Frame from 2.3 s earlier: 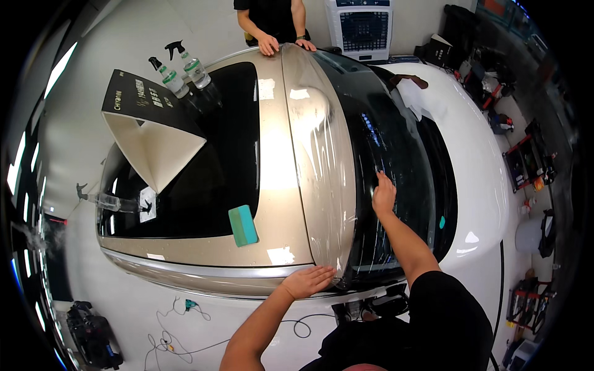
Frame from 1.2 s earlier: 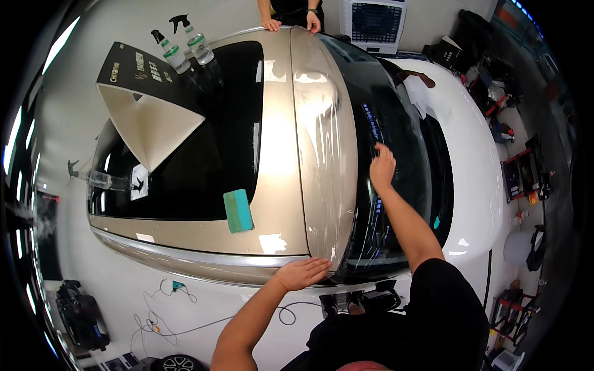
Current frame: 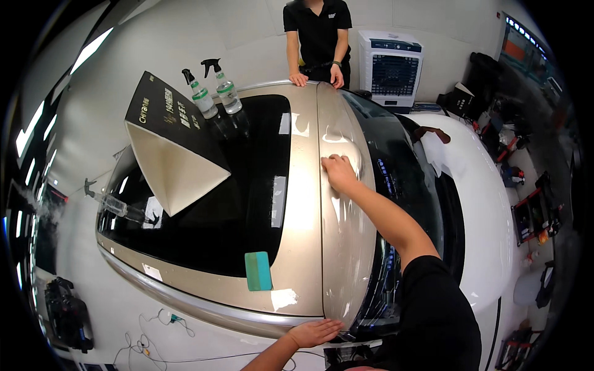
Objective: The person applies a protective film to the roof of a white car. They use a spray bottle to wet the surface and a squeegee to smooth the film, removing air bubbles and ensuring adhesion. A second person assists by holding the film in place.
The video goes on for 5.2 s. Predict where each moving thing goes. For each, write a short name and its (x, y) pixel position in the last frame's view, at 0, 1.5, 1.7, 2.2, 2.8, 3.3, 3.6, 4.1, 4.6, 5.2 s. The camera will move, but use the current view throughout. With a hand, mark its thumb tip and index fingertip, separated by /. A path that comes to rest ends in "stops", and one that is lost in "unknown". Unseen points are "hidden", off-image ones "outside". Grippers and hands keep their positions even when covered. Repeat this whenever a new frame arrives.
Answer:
clear protective film sheet: (348, 197) (350, 217) (350, 218) (352, 217) (350, 220) (354, 214) (350, 214) (349, 214) (350, 214) (351, 207)
right hand: (329, 167)/(325, 166) (331, 245)/(325, 232) (331, 245)/(324, 231) (332, 245)/(325, 230) (368, 195)/(363, 183) (367, 176)/(369, 171) (352, 177)/(350, 175) (363, 152)/(357, 148) (376, 165)/(372, 162) (378, 297)/(388, 282)

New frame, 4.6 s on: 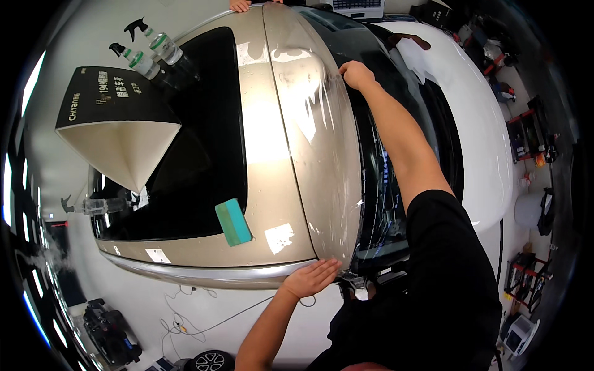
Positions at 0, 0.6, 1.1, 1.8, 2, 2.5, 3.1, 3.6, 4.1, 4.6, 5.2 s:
right hand: (346, 75)/(340, 73) (376, 224)/(384, 206) stops

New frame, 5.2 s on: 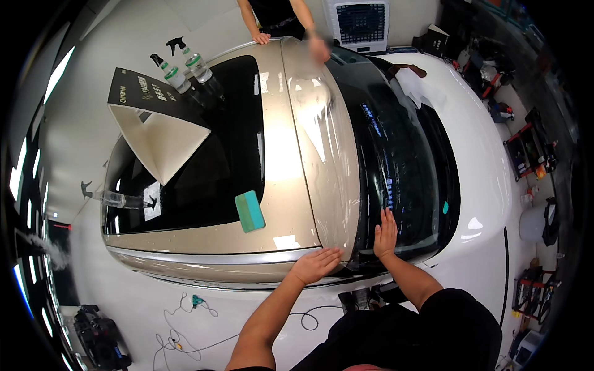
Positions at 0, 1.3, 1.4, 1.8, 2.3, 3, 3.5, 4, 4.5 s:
right hand: (378, 224)/(384, 209) (371, 148)/(372, 146) (353, 108)/(354, 107) (329, 82)/(334, 93) (331, 74)/(334, 84) (341, 90)/(343, 98) (376, 214)/(383, 199) stops

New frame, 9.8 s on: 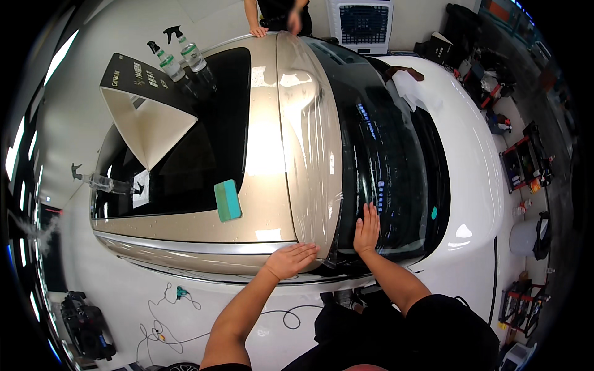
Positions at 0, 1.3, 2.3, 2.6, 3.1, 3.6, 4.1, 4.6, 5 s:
clear protective film sheet: (312, 138) hidden (313, 139) (313, 140) (315, 141) (315, 147) (313, 140) (318, 135) (335, 119)

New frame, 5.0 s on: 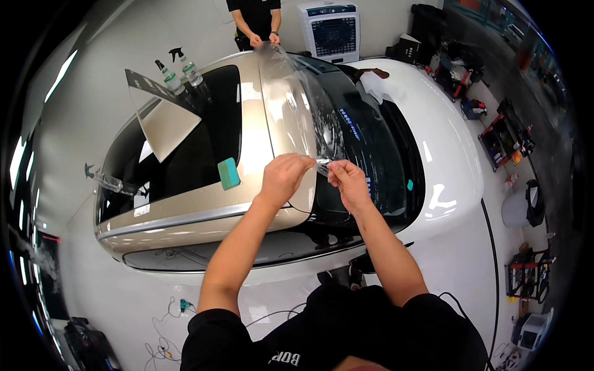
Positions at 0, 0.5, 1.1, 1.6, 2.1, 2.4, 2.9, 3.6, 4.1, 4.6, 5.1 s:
clear protective film sheet: (302, 104) (290, 128) (290, 127) (290, 133) stops
left hand: (308, 171)/(311, 167) (295, 210)/(298, 202) (257, 187)/(250, 175) (259, 189)/(252, 176) unknown
right hand: (332, 167)/(328, 171) (310, 204)/(309, 207) (316, 208)/(315, 212) (333, 236)/(337, 239) (398, 305)/(399, 307) (390, 313)/(395, 312) unknown

